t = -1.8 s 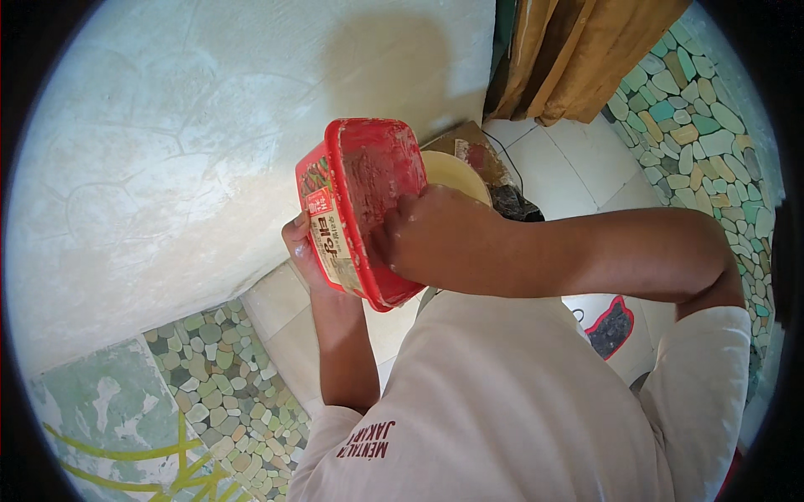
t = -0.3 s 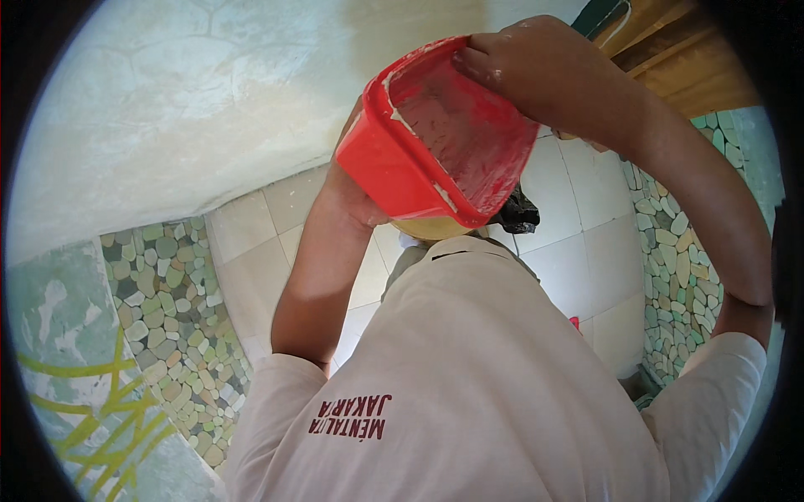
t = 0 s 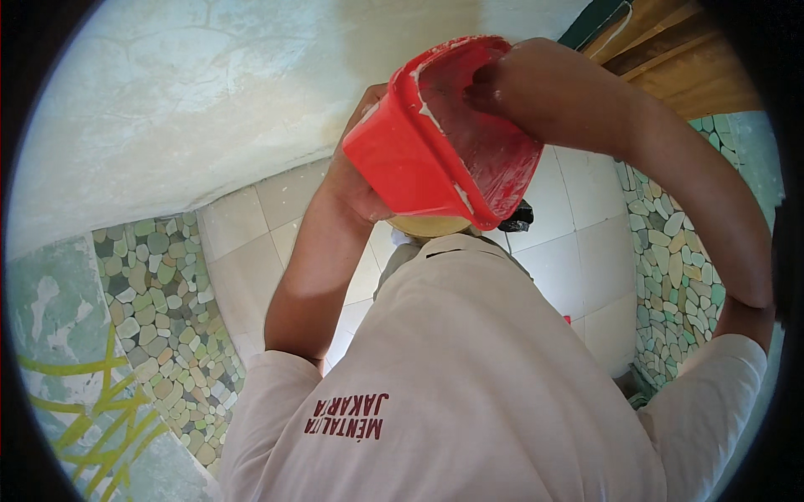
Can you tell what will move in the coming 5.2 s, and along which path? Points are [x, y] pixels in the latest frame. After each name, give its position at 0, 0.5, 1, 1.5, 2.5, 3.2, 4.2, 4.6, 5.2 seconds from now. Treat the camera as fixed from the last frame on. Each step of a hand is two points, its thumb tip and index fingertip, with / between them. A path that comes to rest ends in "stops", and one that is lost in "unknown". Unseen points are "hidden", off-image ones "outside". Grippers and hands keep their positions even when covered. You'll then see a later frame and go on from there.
red plastic tub: [442, 136] [447, 134] [453, 137] [467, 132] [471, 135] [436, 130] [467, 125] [474, 117] [498, 127]
left hand: [376, 97]/[419, 81] [386, 96]/[422, 78] [386, 104]/[435, 77] [408, 119]/[451, 83] [423, 120]/[457, 83] [379, 102]/[471, 113] [422, 105]/[472, 113] [429, 96]/[502, 115] [433, 97]/[495, 103]
right hand: [509, 102]/[493, 97] [510, 82]/[501, 79] [509, 101]/[501, 100] [520, 84]/[511, 82] [504, 103]/[495, 104] [559, 67]/[543, 42] [557, 91]/[544, 87] [549, 90]/[530, 79] [556, 102]/[553, 105]

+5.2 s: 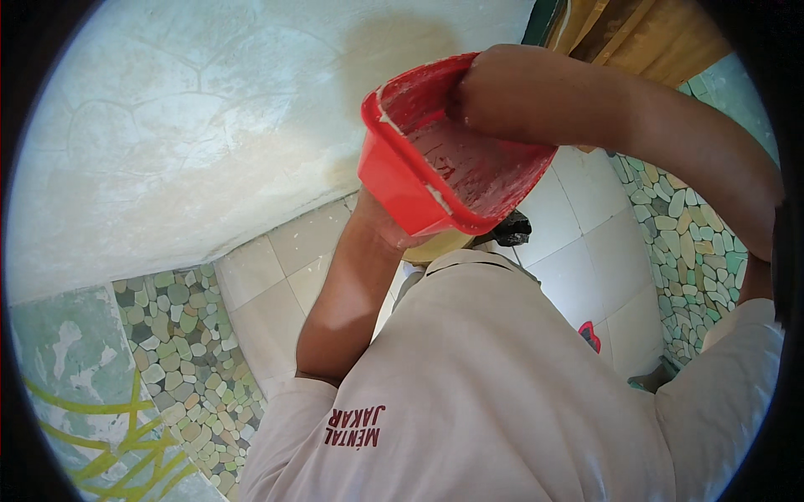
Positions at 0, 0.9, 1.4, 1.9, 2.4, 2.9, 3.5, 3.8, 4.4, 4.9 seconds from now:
red plastic tub: [452, 146] [431, 143] [438, 138] [437, 132] [450, 135] [447, 138] [438, 125] [444, 130] [449, 132] [450, 133]
left hand: [389, 132]/[446, 125] [390, 141]/[427, 117] [392, 144]/[428, 124] [379, 121]/[445, 117] [418, 144]/[434, 116] [389, 127]/[444, 125] [397, 114]/[454, 114] [385, 119]/[446, 117] [398, 123]/[455, 120] [388, 131]/[443, 119]
right hand: [502, 109]/[500, 113] [496, 108]/[486, 102] [494, 102]/[490, 105] [491, 78]/[479, 81] [491, 99]/[487, 103] [509, 97]/[506, 103] [497, 85]/[497, 91] [504, 90]/[505, 94] [532, 103]/[545, 109] [495, 89]/[502, 96]

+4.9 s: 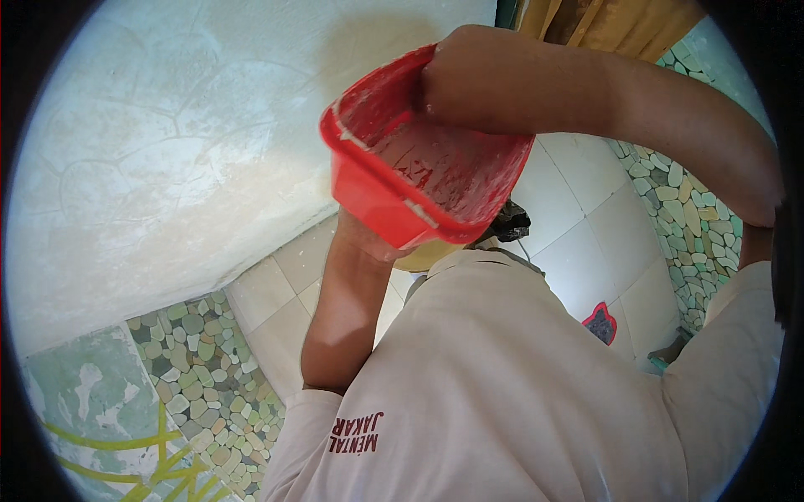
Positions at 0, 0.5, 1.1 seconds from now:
left hand: [360, 158]/[415, 134] [387, 158]/[424, 128] [421, 224]/[412, 131]

